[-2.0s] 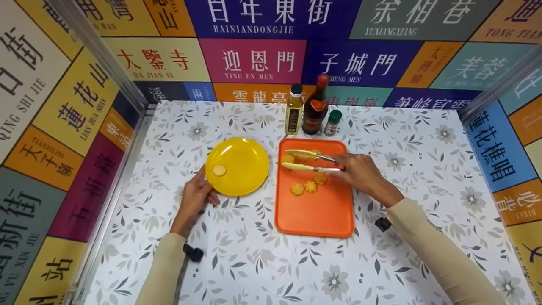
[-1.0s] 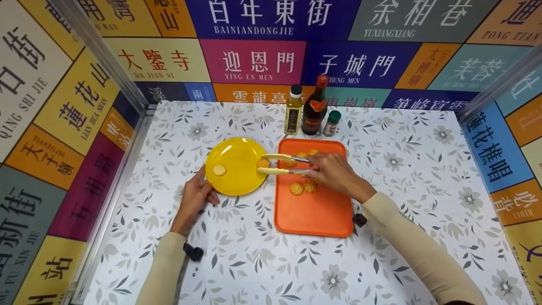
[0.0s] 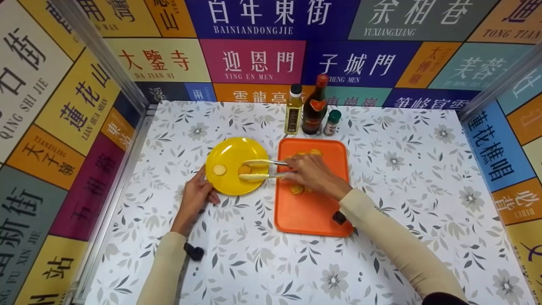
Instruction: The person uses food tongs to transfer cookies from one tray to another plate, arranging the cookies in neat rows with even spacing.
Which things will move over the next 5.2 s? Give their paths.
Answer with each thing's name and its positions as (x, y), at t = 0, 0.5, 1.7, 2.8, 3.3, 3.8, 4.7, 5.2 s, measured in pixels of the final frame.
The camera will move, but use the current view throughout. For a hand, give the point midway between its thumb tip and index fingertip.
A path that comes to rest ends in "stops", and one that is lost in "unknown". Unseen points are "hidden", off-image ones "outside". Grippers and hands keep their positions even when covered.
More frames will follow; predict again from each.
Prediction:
metal tongs with yellow tips: (273, 169) (265, 173) (257, 173) (273, 162) (291, 156) (309, 152) (331, 155) (340, 158)
round golden cookie: (245, 170) (237, 174) (231, 174) stops
right hand: (288, 168) (280, 172) (269, 171) (291, 164) (307, 157) (324, 156) (348, 157) (355, 162)

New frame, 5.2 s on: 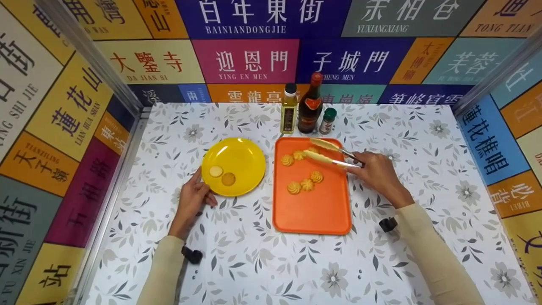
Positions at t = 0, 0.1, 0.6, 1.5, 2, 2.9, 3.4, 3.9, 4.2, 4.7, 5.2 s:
metal tongs with yellow tips: (336, 156) (337, 156) (337, 158) (338, 157) (340, 157) (340, 153) (334, 151) (328, 150) (322, 149) (310, 149) (298, 149)
golden swirl cookie: (312, 152) (312, 152) (312, 152) (312, 152) (312, 152) (313, 149) (308, 147) (301, 146) (295, 145) (283, 145) (271, 146)
right hand: (352, 160) (352, 160) (354, 159) (354, 159) (356, 161) (357, 156) (353, 154) (346, 151) (340, 150) (329, 152) (317, 152)

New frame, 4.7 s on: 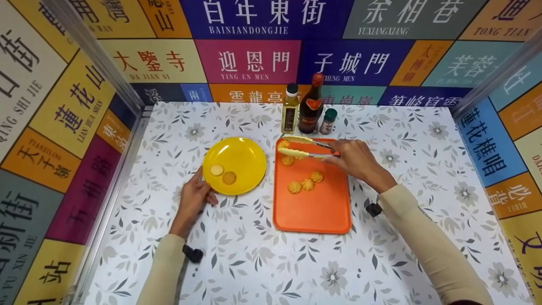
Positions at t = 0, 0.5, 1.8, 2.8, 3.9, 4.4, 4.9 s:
metal tongs with yellow tips: (311, 149) (299, 148) (276, 155) (260, 155) (254, 152) (252, 153) (251, 157)
golden swirl cookie: (284, 145) (272, 146) (249, 154) (234, 156) (227, 154) (225, 155) (224, 158)
right hand: (329, 152) (318, 152) (292, 156) (275, 155) (265, 152) stops

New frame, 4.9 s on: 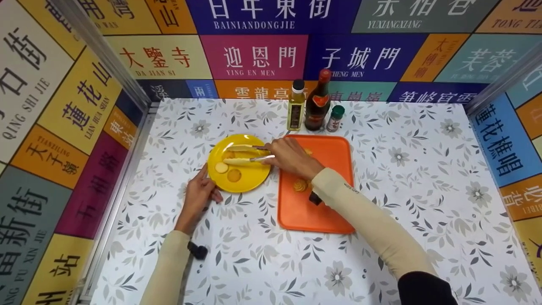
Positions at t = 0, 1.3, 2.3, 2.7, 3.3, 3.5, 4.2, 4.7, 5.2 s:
metal tongs with yellow tips: (256, 154) (293, 151) (325, 155) (333, 161) (349, 172) (352, 174) stops
right hand: (268, 152) (309, 151) (342, 157) (352, 164) (366, 175) (369, 178) (374, 178) stops

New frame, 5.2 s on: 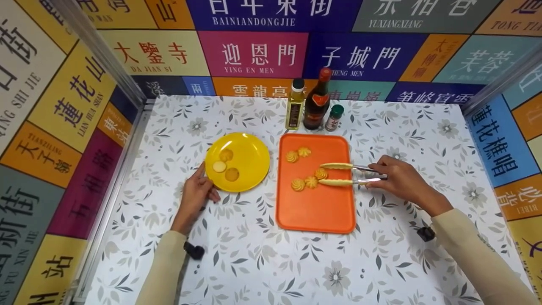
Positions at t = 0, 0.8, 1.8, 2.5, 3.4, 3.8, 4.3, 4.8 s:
metal tongs with yellow tips: (354, 175) (352, 173) (347, 167) (337, 162) (325, 156) (316, 153) (304, 150) (297, 151)
golden swirl cookie: (321, 174) (321, 172) (316, 167) (305, 164) (294, 157) (285, 153) (274, 151) (267, 151)
right hand: (372, 174) (371, 173) (367, 167) (357, 161) (345, 157) (336, 153) (323, 150) (316, 149)

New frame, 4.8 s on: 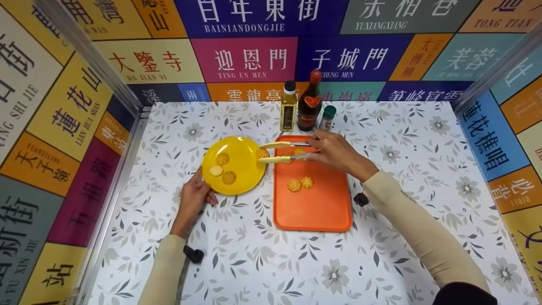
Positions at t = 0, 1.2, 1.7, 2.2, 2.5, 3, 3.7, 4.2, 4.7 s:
metal tongs with yellow tips: (291, 152) (271, 157) (265, 160) (262, 160) (261, 159) (269, 157) (289, 154) (301, 155) (312, 156)
golden swirl cookie: (262, 153) (243, 162) (237, 165) stops
right hand: (310, 149) (286, 156) (278, 158) (275, 157) (275, 158) (284, 156) (304, 153) (317, 153) (329, 154)

